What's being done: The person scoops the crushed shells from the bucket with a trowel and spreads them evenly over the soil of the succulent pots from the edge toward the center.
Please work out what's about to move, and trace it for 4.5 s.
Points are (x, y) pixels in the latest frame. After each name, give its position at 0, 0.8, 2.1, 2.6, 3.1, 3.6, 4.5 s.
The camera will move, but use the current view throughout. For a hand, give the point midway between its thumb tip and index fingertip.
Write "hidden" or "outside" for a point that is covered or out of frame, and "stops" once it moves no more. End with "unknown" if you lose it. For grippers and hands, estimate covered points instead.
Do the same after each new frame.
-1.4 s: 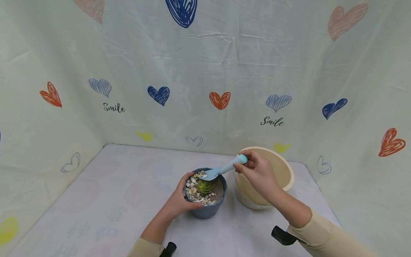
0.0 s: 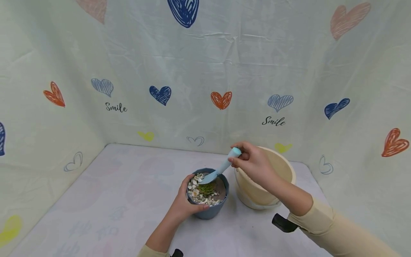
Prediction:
light blue trowel: (220, 169) (221, 169) (232, 164) (261, 162) (282, 166) (282, 173) (276, 177)
left hand: (198, 190) (198, 190) (197, 190) (202, 177) (242, 181) (258, 184) (253, 177)
right hand: (228, 155) (229, 155) (243, 153) (279, 154) (298, 163) (293, 169) (281, 179)

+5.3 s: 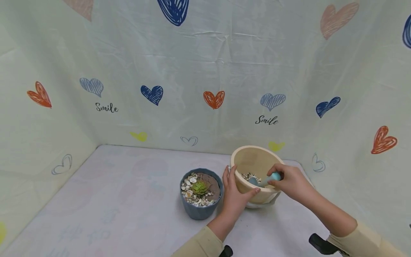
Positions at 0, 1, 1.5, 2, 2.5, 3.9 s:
light blue trowel: (264, 181) (264, 181) (268, 180) (271, 180) (275, 181) (264, 163)
right hand: (268, 181) (273, 177) (281, 177) (287, 178) (294, 178) (287, 158)

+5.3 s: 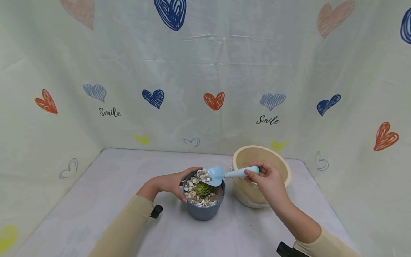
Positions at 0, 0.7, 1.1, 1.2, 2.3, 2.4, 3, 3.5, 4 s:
light blue trowel: (229, 174) (228, 177) (227, 177) (227, 177) (224, 174) (224, 173) (222, 171) stops
right hand: (246, 170) (243, 174) (242, 174) (242, 174) (237, 168) (236, 166) (233, 161) (234, 160) (231, 160)

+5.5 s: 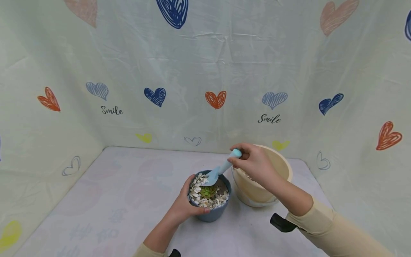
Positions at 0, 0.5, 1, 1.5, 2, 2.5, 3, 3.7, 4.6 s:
light blue trowel: (221, 169) (221, 169) (223, 167) (224, 166) (234, 165) (270, 159) (278, 162) (269, 172) (268, 179)
left hand: (199, 192) (199, 192) (199, 192) (199, 192) (201, 190) (223, 177) (255, 187) (256, 181) (254, 179)
right hand: (228, 156) (228, 155) (229, 155) (231, 155) (243, 153) (287, 148) (290, 159) (276, 174) (275, 177)

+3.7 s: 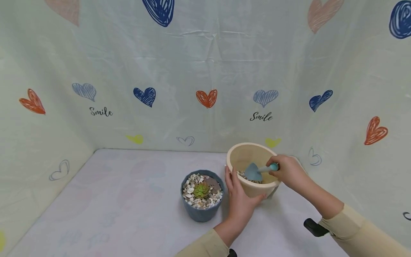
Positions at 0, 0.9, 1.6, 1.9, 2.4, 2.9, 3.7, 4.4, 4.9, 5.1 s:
light blue trowel: (261, 170) (260, 177) (263, 177) (266, 175) (270, 174) (273, 170) (254, 166) (232, 175) (230, 177) (229, 178)
left hand: (248, 179) (246, 178) (246, 178) (246, 178) (245, 179) (245, 181) (211, 181) (188, 173) (192, 184) (191, 185)
right hand: (268, 172) (267, 175) (277, 171) (282, 170) (289, 171) (295, 165) (276, 162) (253, 170) (249, 174) (248, 175)

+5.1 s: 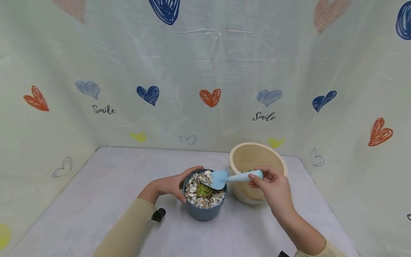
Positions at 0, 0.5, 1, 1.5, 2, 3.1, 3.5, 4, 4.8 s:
light blue trowel: (232, 178) (230, 177) (228, 176) (224, 176) (225, 174) (225, 173) (224, 172) (220, 172) (230, 170)
left hand: (194, 184) (195, 185) (195, 187) (195, 187) (196, 189) (198, 194) stops
right hand: (251, 175) (247, 175) (243, 175) (239, 174) (239, 169) (237, 163) (235, 162) (231, 162) (242, 158)

